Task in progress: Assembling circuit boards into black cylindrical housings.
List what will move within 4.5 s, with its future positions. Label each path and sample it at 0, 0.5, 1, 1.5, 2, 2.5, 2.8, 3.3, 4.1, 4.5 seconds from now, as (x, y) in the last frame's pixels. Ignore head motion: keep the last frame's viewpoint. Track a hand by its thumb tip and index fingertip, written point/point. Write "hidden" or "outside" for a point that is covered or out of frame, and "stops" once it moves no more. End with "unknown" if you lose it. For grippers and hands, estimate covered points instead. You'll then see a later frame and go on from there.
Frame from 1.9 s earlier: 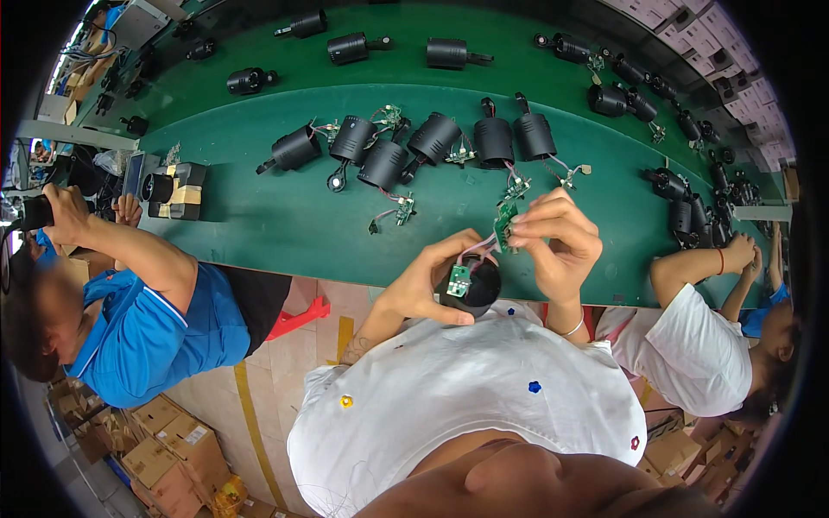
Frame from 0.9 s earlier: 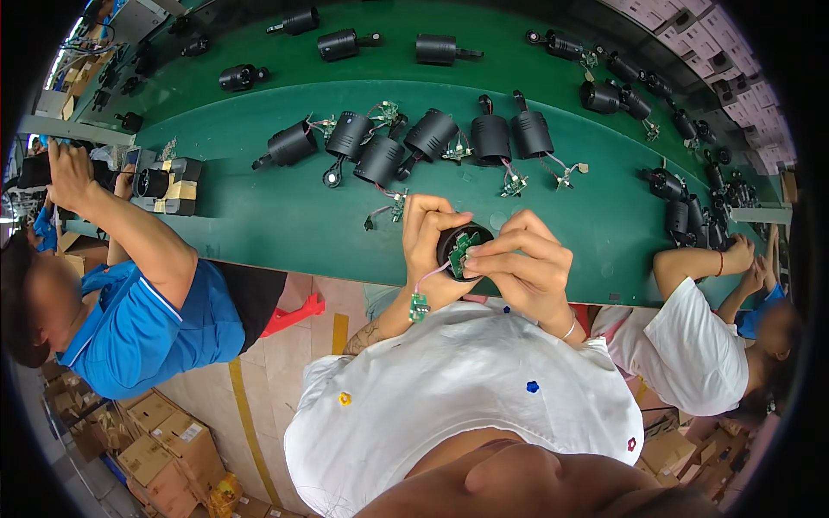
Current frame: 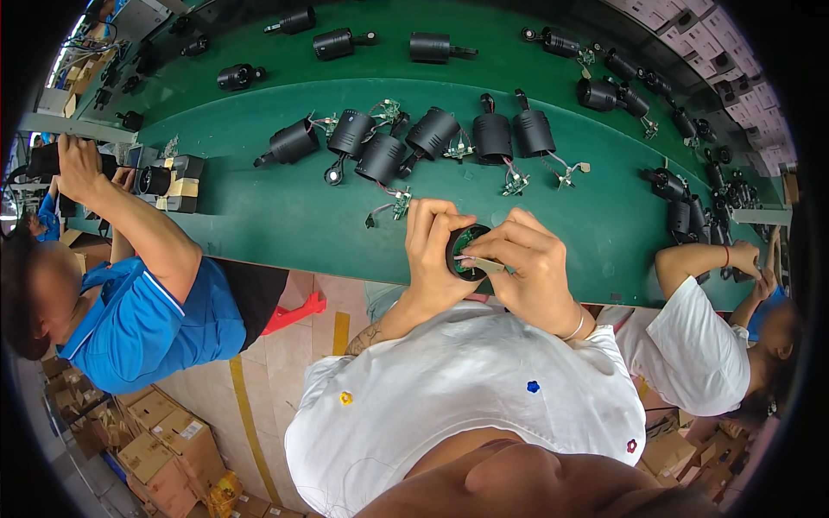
black cylindrical housing with wired circuit board: (471, 253) (463, 256) (457, 250) (456, 245) (450, 235) (461, 226) (460, 233) (453, 248) (453, 241) (473, 237)
left hand: (484, 247)/(473, 221) (481, 247)/(466, 222) (478, 237)/(459, 210) (479, 249)/(460, 195) (476, 238)/(445, 175) (481, 233)/(457, 194) (483, 239)/(456, 200) (477, 243)/(444, 220) (472, 227)/(455, 215) (484, 229)/(478, 214)
right hand: (486, 264)/(470, 256) (472, 265)/(462, 255) (451, 263)/(441, 214) (448, 266)/(438, 214) (465, 250)/(463, 214) (469, 248)/(469, 231) (473, 252)/(477, 240) (450, 261)/(452, 250) (460, 255)/(463, 246) (480, 248)/(481, 238)

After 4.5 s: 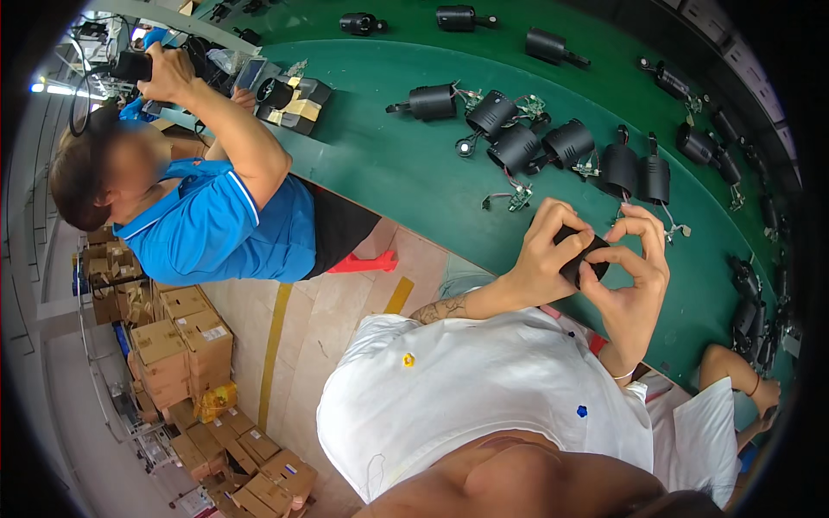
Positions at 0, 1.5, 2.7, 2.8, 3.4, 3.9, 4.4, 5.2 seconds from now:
black cylindrical housing with wired circuit board: (582, 256) (614, 256) (595, 243) (593, 242) (647, 176) (645, 132) (640, 87) (640, 87)
black cylindrical housing with wired circuit board: (671, 80) (671, 80) (671, 80) (671, 80) (671, 80) (671, 80) (658, 67) (565, 333)
left hand: (591, 252)/(593, 237) (570, 249)/(560, 229) (568, 246)/(553, 209) (566, 245)/(553, 208) (588, 242)/(565, 192) (593, 257)/(596, 238) (599, 256)/(601, 239) (567, 264)/(600, 223)
right hand: (586, 270)/(591, 261) (551, 264)/(561, 250) (547, 258)/(575, 195) (548, 257)/(576, 193) (599, 187)/(629, 136) (604, 72)/(625, 60) (653, 83)/(661, 60) (608, 278)/(586, 237)

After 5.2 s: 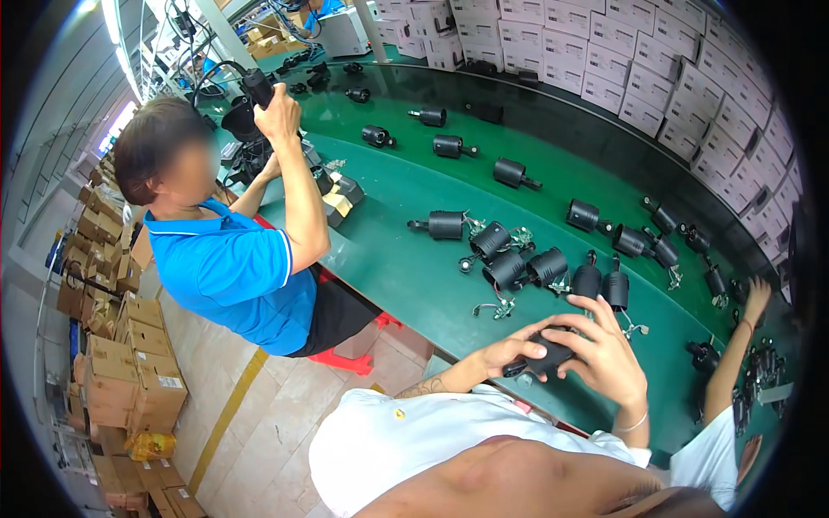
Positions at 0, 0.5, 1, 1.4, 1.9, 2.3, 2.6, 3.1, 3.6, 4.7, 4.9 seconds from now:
black cylindrical housing with wired circuit board: (547, 354) (555, 347) (558, 339) (559, 343) (548, 367) (549, 345) (565, 347) (564, 356) (567, 348) (554, 328) (563, 332)
left hand: (541, 350)/(568, 322) (528, 362)/(573, 329) (506, 373)/(562, 334) (516, 386)/(552, 342) (515, 412)/(567, 356) (487, 369)/(562, 349) (531, 399)/(568, 323) (534, 405)/(573, 327) (548, 394)/(566, 321) (533, 388)/(555, 319) (540, 382)/(556, 316)
right hand: (573, 360)/(557, 326) (583, 340)/(588, 318) (581, 352)/(589, 337) (591, 339)/(594, 346) (575, 343)/(588, 357) (568, 338)/(573, 333) (580, 346)/(589, 338) (579, 353)/(590, 347) (573, 355)/(580, 349) (566, 317)/(561, 325) (578, 321)/(578, 317)

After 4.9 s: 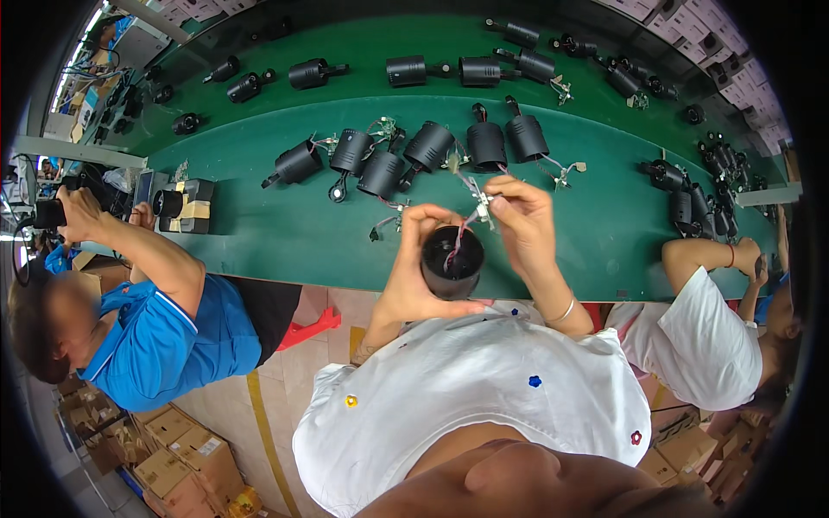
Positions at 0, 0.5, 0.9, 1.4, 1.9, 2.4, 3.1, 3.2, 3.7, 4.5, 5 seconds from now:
black cylindrical housing with wired circuit board: (452, 262) (465, 262) (458, 266) (455, 261) (447, 262) (441, 259) (441, 260) (445, 257) (448, 243) (437, 251) (436, 252)
left hand: (474, 294)/(453, 211) (490, 284)/(457, 204) (486, 277)/(466, 236) (479, 275)/(439, 186) (463, 279)/(439, 179) (468, 271)/(399, 171) (470, 275)/(397, 171) (470, 271)/(398, 170) (464, 251)/(414, 171) (473, 248)/(430, 212) (453, 239)/(423, 221)
right hand: (485, 203)/(482, 198) (477, 249)/(470, 247) (478, 267)/(472, 270) (471, 266)/(465, 265) (459, 264)/(452, 261) (450, 262)/(445, 241) (446, 270)/(429, 239) (448, 267)/(433, 236) (461, 260)/(453, 243) (445, 259)/(445, 247) (429, 260)/(426, 252)

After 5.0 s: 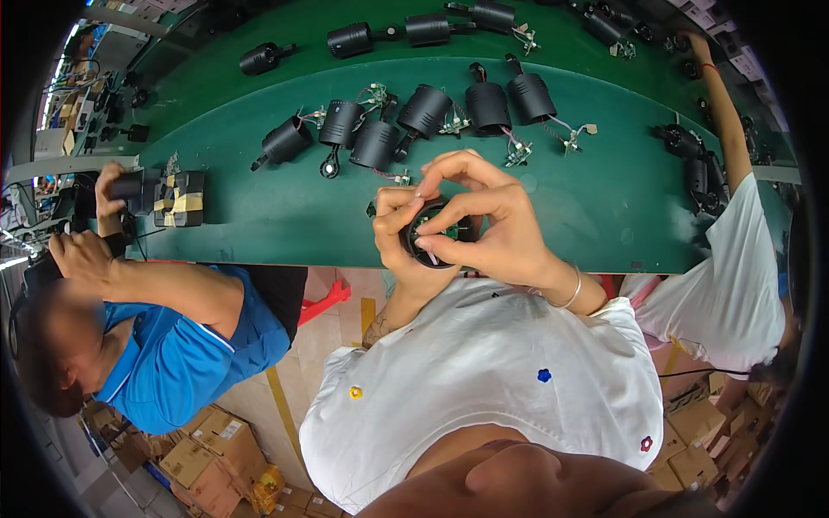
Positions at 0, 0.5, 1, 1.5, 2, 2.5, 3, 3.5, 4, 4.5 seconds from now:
black cylindrical housing with wired circuit board: (438, 233) (436, 228) (439, 229) (447, 227) (443, 229) (460, 225) (633, 55) (635, 72) stops
black cylindrical housing with wired circuit board: (494, 16) (494, 16) (494, 16) (494, 16) (494, 16) (494, 16) (494, 16) (494, 16) (515, 9) (540, 339)
left hand: (456, 218)/(421, 203) (449, 215)/(413, 205) (448, 215)/(415, 209) (461, 215)/(427, 206) (464, 212)/(422, 199) (474, 222)/(449, 194) (491, 217)/(458, 175) (446, 214)/(425, 187) (433, 211)/(411, 184) (473, 271)/(501, 165)
right hand: (430, 245)/(425, 238) (425, 246)/(419, 237) (434, 246)/(430, 237) (432, 251)/(446, 187) (443, 256)/(437, 176) (459, 238)/(447, 165) (621, 66)/(630, 50) (540, 42)/(540, 28) (517, 19)/(515, 8) (568, 181)/(558, 169)

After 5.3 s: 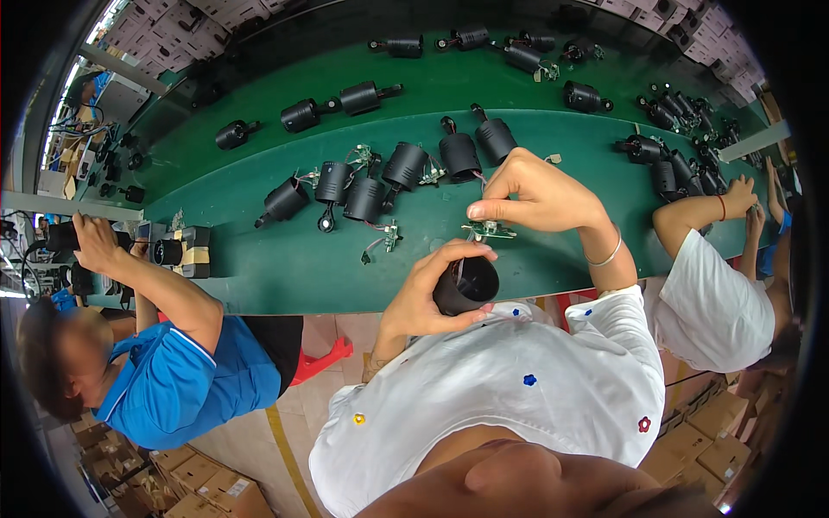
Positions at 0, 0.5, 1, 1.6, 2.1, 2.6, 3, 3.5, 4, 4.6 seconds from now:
black cylindrical housing with wired circuit board: (465, 286) (424, 272) (452, 290) (441, 281) (443, 263) (437, 257) (442, 262) (430, 263) (417, 256) (441, 277)
left hand: (484, 316)/(486, 245) (424, 313)/(431, 213) (448, 337)/(442, 237) (460, 328)/(426, 234) (470, 306)/(438, 221) (480, 270)/(448, 206) (481, 267)/(453, 204) (471, 271)/(429, 197) (460, 279)/(426, 211) (464, 307)/(472, 254)
right hand: (477, 213)/(514, 216) (476, 210)/(470, 210) (473, 201)/(495, 212) (453, 218)/(446, 200) (468, 224)/(469, 205) (464, 255)/(461, 248) (456, 267)/(452, 264) (456, 270)/(458, 271) (473, 206)/(496, 214) (471, 218)/(493, 227)

